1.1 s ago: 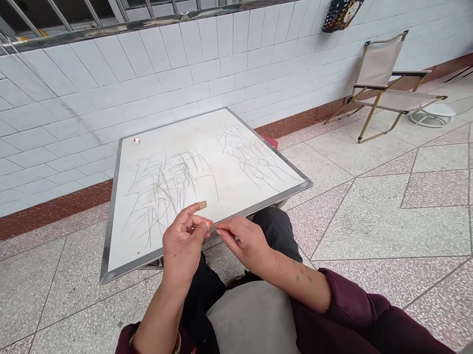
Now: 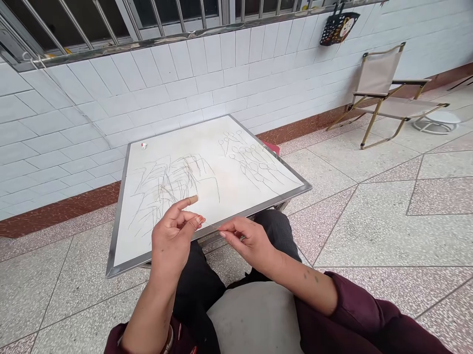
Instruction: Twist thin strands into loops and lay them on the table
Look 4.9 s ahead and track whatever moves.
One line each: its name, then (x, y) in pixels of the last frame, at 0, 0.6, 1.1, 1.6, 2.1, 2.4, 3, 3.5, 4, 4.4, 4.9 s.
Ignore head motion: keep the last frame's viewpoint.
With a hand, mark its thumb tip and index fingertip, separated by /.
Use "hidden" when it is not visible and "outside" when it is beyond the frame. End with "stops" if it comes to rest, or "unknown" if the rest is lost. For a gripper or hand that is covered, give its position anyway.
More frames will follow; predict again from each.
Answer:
thin wire strand: (211, 226) (207, 228) (208, 229) (212, 236) (216, 228) (215, 223) (218, 234) stops
left hand: (202, 215)/(194, 199) (205, 219)/(200, 202) (203, 218)/(198, 202) (195, 215)/(187, 200) (187, 213)/(175, 195) (179, 230)/(175, 220) (217, 227)/(213, 217) (219, 226)/(220, 217) (220, 228)/(219, 218) (220, 227)/(217, 217) (218, 227)/(214, 225)
right hand: (222, 233)/(219, 233) (218, 233)/(209, 237) (218, 238)/(212, 243) (230, 246)/(223, 251) (225, 237)/(219, 241) (225, 231)/(220, 242) (219, 235)/(218, 243) (221, 233)/(223, 244) (220, 235)/(222, 247) (222, 231)/(225, 244) (219, 237)/(219, 241)

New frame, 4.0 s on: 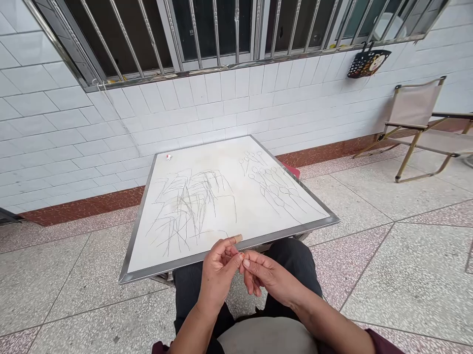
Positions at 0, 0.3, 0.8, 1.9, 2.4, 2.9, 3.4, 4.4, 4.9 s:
thin wire strand: (242, 258) (244, 257) (241, 257) (235, 250) (235, 249) (234, 250) (234, 251) (232, 253) (229, 255)
left hand: (244, 252)/(242, 240) (243, 251)/(239, 238) (241, 251)/(237, 247) (229, 242)/(227, 236) (230, 243)/(228, 238) (230, 245)/(228, 239) (229, 246)/(227, 242) (226, 247)/(225, 242) (222, 246)/(222, 243)
right hand: (243, 259)/(242, 273) (245, 255)/(246, 269) (240, 261)/(238, 265) (241, 253)/(236, 252) (240, 253)/(235, 252) (240, 256)/(235, 256) (241, 255)/(236, 258) (241, 259)/(232, 261) (242, 262)/(234, 262)

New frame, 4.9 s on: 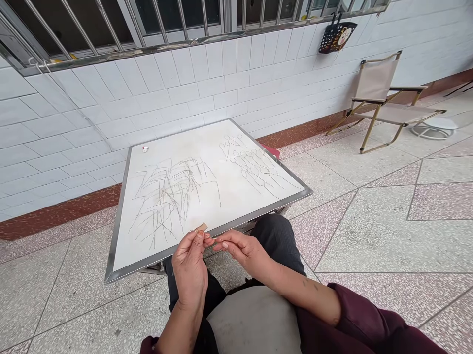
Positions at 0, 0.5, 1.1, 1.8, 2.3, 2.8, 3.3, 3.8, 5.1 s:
thin wire strand: (211, 239) (204, 243) (214, 244) (213, 242) (214, 242) (215, 239) (213, 240) (210, 243) (218, 249)
left hand: (201, 232)/(202, 229) (179, 233)/(179, 230) (205, 235)/(204, 229) (207, 235)/(206, 228) (211, 236)/(207, 231) (210, 235)/(208, 231) (204, 236)/(201, 231) (189, 235)/(186, 233) (231, 253)/(234, 261)
right hand: (223, 244)/(216, 244) (239, 241)/(230, 241) (219, 246)/(216, 251) (221, 245)/(215, 249) (220, 246)/(216, 250) (224, 244)/(218, 247) (222, 245)/(219, 249) (231, 249)/(226, 252) (218, 244)/(213, 244)

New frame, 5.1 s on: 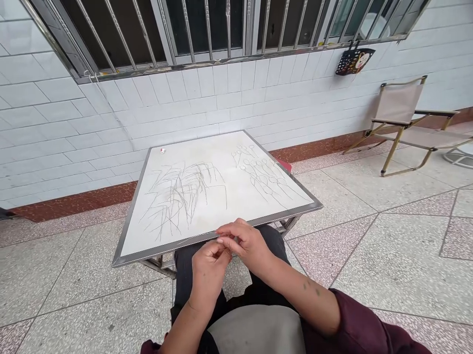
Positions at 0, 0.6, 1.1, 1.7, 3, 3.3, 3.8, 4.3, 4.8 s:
thin wire strand: (220, 241) (245, 222) (249, 239) (258, 252) (258, 257) (259, 262) (258, 262) (257, 264) (256, 260)
left hand: (232, 246)/(234, 255) (234, 249)/(236, 247) (213, 229)/(217, 221) (217, 238)/(224, 229) (213, 231)/(221, 212) (209, 230)/(218, 211) (206, 229)/(215, 212) (204, 232)/(213, 216) (194, 228)/(201, 213)
right hand: (220, 236)/(215, 235) (238, 208)/(236, 213) (235, 216)/(230, 216) (238, 218)/(236, 222) (238, 220)/(237, 222) (237, 221)/(236, 224) (237, 222)/(236, 225) (235, 226)/(234, 228) (239, 221)/(239, 225)

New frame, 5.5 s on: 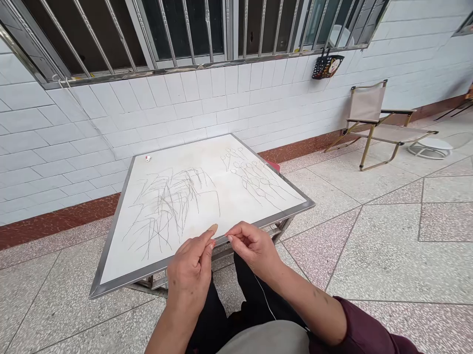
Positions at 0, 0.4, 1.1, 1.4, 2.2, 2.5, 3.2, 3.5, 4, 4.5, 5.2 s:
thin wire strand: (258, 281) (241, 237) (209, 217) (209, 216) stops
thin wire strand: hidden hidden hidden hidden (253, 195) (249, 193) (221, 235) (220, 240) (223, 250) (236, 264) (243, 261)
left hand: (212, 245)/(216, 228) (178, 243)/(177, 232) (184, 250)/(186, 244) (193, 248)/(196, 242) (207, 220)/(206, 211) (227, 227)/(231, 220) (205, 224)/(199, 215) (202, 229)/(192, 220) (207, 238)/(197, 224) (217, 243)/(209, 226) (224, 250)/(224, 233)
right hand: (230, 238)/(228, 241) (229, 204)/(228, 206) (208, 202)/(207, 202) (209, 202)/(207, 200) (255, 196)/(254, 196) (252, 197)/(250, 199) (230, 243)/(230, 243) (231, 248)/(228, 246) (227, 251)/(225, 246) (227, 247)/(224, 248) (233, 242)/(225, 239)

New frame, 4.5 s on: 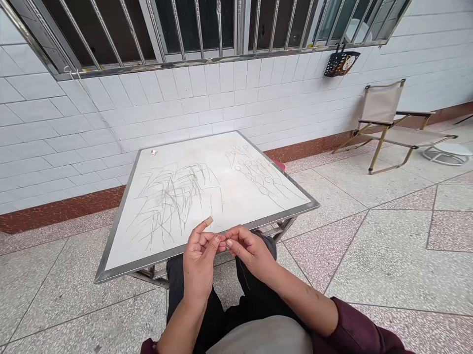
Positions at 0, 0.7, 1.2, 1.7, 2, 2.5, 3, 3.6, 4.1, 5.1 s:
thin wire strand: (236, 258) (243, 255) (228, 242) (231, 236) (231, 235) (236, 232) (231, 237) (231, 237) (228, 244) (228, 243)
left hand: (218, 236)/(211, 220) (225, 243)/(225, 227) (208, 244)/(209, 226) (214, 247)/(206, 220) (209, 244)/(205, 224) (192, 246)/(190, 227) (213, 242)/(216, 228) (220, 246)/(225, 230) (215, 255)/(216, 231) (220, 248)/(222, 228)
right hand: (228, 241)/(225, 241) (234, 237)/(227, 234) (235, 241)/(225, 242) (236, 235)/(229, 237) (238, 235)/(231, 238) (246, 230)/(239, 233) (239, 234)/(231, 239) (238, 235)/(231, 239) (237, 240)/(228, 244) (236, 247)/(229, 246)

